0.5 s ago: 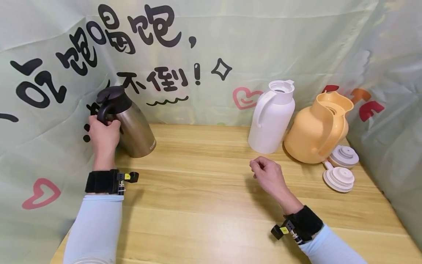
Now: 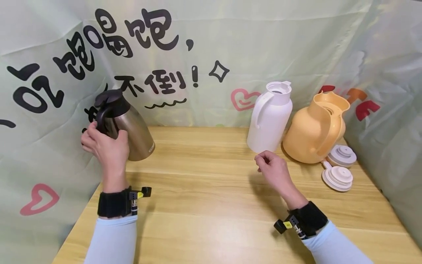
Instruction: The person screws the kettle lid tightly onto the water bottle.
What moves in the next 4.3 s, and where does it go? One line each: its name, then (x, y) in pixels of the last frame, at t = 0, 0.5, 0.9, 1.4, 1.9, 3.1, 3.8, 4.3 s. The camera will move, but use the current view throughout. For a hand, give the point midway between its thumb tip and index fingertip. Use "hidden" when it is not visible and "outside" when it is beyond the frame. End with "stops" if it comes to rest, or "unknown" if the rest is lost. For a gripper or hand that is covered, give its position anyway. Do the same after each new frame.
white thermos jug: (270, 120) (270, 120) (270, 120) (268, 119) (263, 122) (253, 135) (232, 148) (221, 152)
left hand: (111, 127) (186, 149) (214, 177) (215, 177) (214, 177) (248, 139) (226, 151) (224, 161)
right hand: (261, 158) (265, 131) (257, 125) (257, 125) (255, 130) (254, 145) (260, 151) (248, 152)

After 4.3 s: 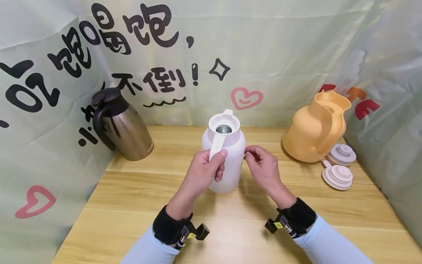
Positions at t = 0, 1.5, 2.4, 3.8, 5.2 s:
white screw lid with lever: (338, 175) (337, 174) (322, 176) (267, 159) (252, 110)
left hand: (227, 161) (235, 170) stops
right hand: (250, 152) (346, 176) (328, 182) (275, 160) (263, 104)

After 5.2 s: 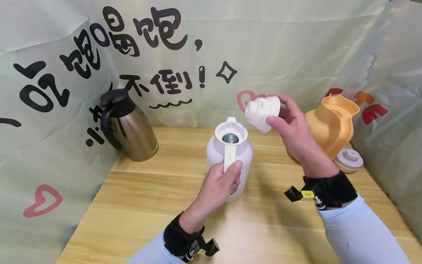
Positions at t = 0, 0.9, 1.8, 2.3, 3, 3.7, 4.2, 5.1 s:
white screw lid with lever: (263, 113) (235, 123) (230, 129) stops
right hand: (272, 107) (231, 124) (226, 132) (240, 127) (237, 129) (239, 127) (238, 125) (240, 119)

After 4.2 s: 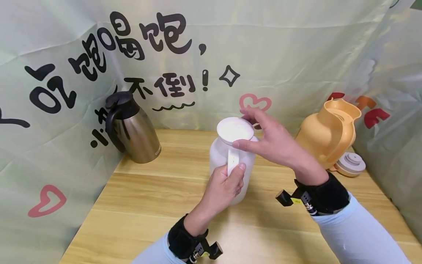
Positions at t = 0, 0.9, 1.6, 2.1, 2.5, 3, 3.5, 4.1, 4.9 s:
right hand: (241, 128) (243, 121) (245, 122) (243, 119) (239, 128) (237, 131) (240, 128) (239, 130) (243, 126)

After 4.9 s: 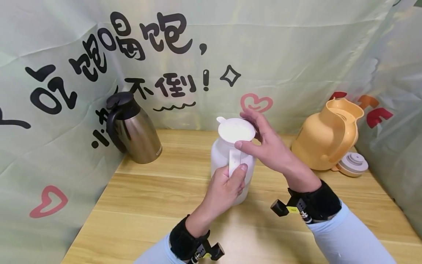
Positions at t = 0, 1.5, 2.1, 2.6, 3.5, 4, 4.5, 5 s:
right hand: (244, 126) (250, 132) (247, 125) (246, 127) (242, 128) (239, 130) (236, 130) (236, 133)

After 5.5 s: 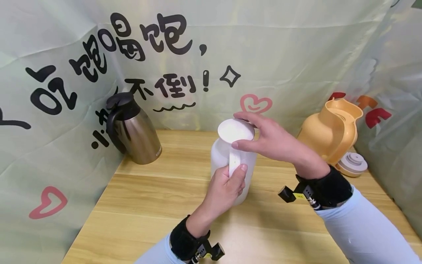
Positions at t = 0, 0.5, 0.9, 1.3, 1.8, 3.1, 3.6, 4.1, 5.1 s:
white thermos jug: (233, 164) (234, 163) (232, 163) (233, 163) (234, 163) (233, 163) (233, 164) (229, 161) (197, 144)
white screw lid with lever: (236, 131) (236, 132) (235, 132) (236, 132) (236, 132) (235, 131) (235, 131) (231, 129) (192, 110)
left hand: (249, 175) (248, 175) (248, 175) (249, 174) (249, 175) (249, 175) (249, 176) (238, 171) (195, 141)
right hand: (237, 130) (235, 131) (235, 132) (235, 132) (233, 134) (236, 138) (232, 132) (252, 130) (255, 163)

